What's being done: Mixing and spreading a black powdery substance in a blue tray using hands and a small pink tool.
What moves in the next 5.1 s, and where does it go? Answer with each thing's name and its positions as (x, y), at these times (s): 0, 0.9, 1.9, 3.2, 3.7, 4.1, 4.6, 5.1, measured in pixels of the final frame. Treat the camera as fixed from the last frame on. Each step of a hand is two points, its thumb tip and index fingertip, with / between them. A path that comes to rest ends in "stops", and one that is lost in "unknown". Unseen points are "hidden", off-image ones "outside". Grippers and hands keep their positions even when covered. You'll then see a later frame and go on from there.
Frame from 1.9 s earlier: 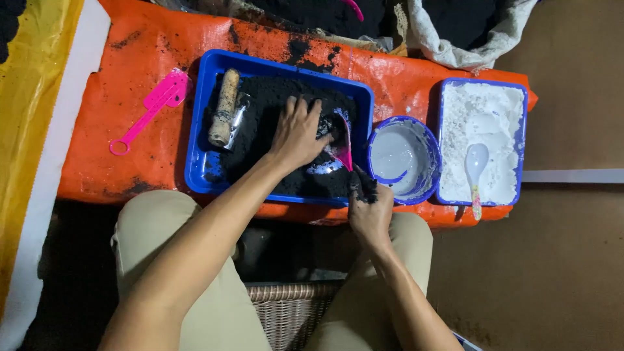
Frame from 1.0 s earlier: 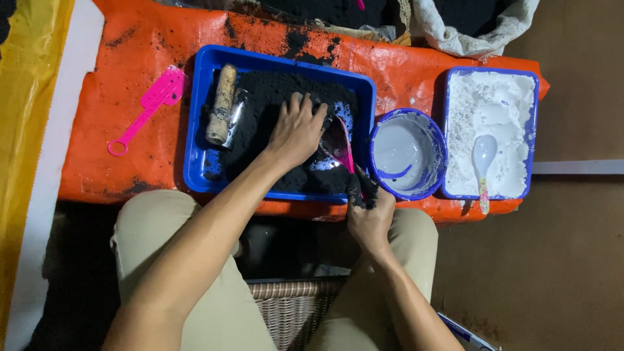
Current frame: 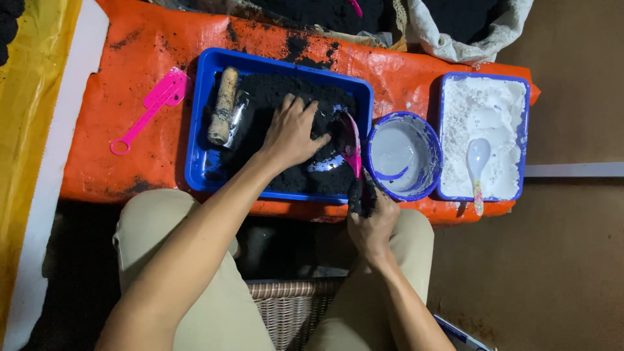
pink plastic spoon smeared with white paste: (354, 154) (363, 122) (368, 107) stops
left hand: (327, 138)/(315, 106) (315, 140)/(312, 109) (284, 144)/(283, 123) (319, 137)/(314, 113) (303, 135)/(300, 123) (296, 132)/(286, 130) (306, 126)/(300, 128) (313, 128)/(305, 129)
right hand: (359, 193)/(360, 204) (377, 156)/(382, 156) (304, 141)/(299, 131) (339, 167)/(345, 135) (306, 169)/(320, 120) (311, 138)/(308, 126) (326, 143)/(323, 137) (339, 146)/(338, 139)

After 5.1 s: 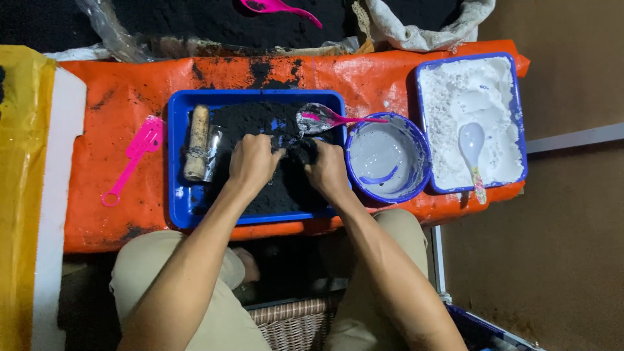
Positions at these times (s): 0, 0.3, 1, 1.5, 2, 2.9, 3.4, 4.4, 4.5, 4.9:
left hand: (277, 152)/(271, 154) (276, 154)/(276, 150) (291, 157)/(286, 167) (291, 161)/(288, 169) (276, 147)/(272, 148) (299, 171)/(290, 139) (294, 187)/(287, 166) (305, 208)/(299, 170) (302, 208)/(296, 171) (292, 177)/(294, 167)
right hand: (310, 162)/(307, 156) (304, 159)/(302, 153) (284, 158)/(299, 143) (290, 163)/(301, 153) (311, 158)/(311, 163) (294, 152)/(293, 152) (298, 150)/(299, 147) (290, 150)/(295, 153) (293, 146)/(295, 152) (306, 136)/(301, 137)

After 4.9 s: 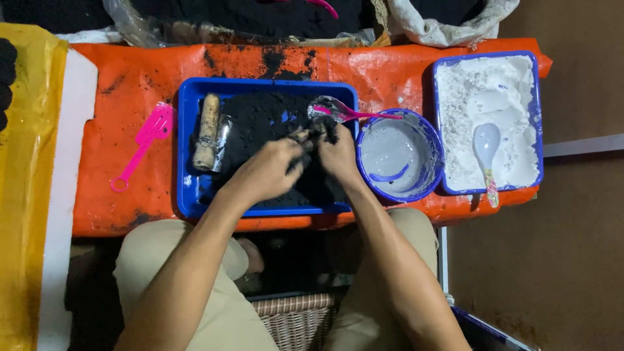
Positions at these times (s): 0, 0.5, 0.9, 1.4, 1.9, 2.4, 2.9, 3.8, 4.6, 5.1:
pink plastic spoon smeared with white paste: (344, 113) (344, 113) (344, 113) (344, 113) (356, 119) (363, 118) (248, 144) (237, 148) stops
left hand: (304, 170)/(306, 160) (271, 140)/(262, 143) (265, 150)/(259, 137) (282, 157)/(275, 138) (347, 138)/(347, 109) (347, 113)/(357, 111) (222, 164)/(239, 160) (300, 139)/(296, 134) (303, 141)/(297, 147) (304, 140)/(295, 123)
right hand: (320, 129)/(314, 129) (287, 188)/(287, 139) (282, 153)/(279, 147) (289, 181)/(293, 134) (288, 164)/(292, 162) (295, 181)/(295, 156) (291, 157)/(298, 114) (316, 146)/(315, 140) (314, 138)/(320, 131) (320, 134)/(319, 113)

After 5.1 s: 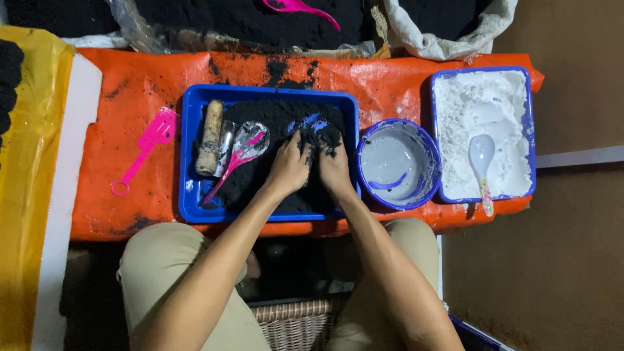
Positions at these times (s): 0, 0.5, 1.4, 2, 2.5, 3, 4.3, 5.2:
left hand: (306, 148)/(298, 131) (307, 150)/(305, 139) (317, 150)/(314, 155) (298, 145)/(297, 147) (297, 157)/(295, 156) (301, 149)/(299, 147) (308, 140)/(309, 143) (302, 148)/(303, 147)
right hand: (322, 142)/(322, 122) (320, 150)/(316, 149) (311, 152)/(328, 133) (309, 160)/(318, 143) (319, 146)/(319, 153) (302, 151)/(302, 147) (297, 180)/(295, 142) (304, 153)/(299, 155)

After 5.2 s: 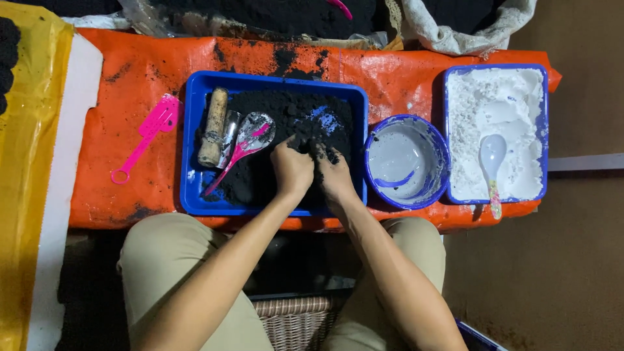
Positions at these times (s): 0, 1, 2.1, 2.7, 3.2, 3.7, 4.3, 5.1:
left hand: (308, 141)/(309, 139) (295, 137)/(297, 136) (294, 134)/(299, 133) (294, 128)/(301, 128) (285, 120)/(292, 120) (284, 121)/(291, 122) (283, 111)/(289, 111) (288, 153)/(275, 130)
right hand: (311, 145)/(305, 148) (321, 132)/(323, 126) (288, 154)/(292, 130) (297, 152)/(291, 143) (294, 162)/(304, 135) (308, 150)/(302, 152) (310, 146)/(324, 132) (310, 135)/(319, 125)

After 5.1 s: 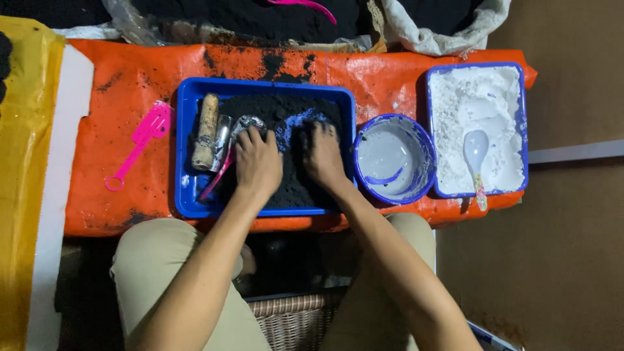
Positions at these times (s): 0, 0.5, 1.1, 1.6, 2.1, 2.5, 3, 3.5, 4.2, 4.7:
left hand: (281, 155)/(268, 133) (310, 175)/(307, 138) (293, 156)/(289, 153) (272, 137)/(279, 143) (274, 150)/(269, 152) (270, 143)/(261, 146) (278, 171)/(277, 157) (274, 178)/(269, 159) (265, 143)/(253, 136) (292, 163)/(282, 151)
right hand: (302, 136)/(310, 127) (319, 132)/(318, 131) (299, 143)/(300, 137) (287, 177)/(287, 143) (305, 151)/(312, 118) (280, 166)/(278, 154) (311, 153)/(310, 121) (301, 138)/(316, 112) (293, 159)/(288, 151) (315, 146)/(315, 141)

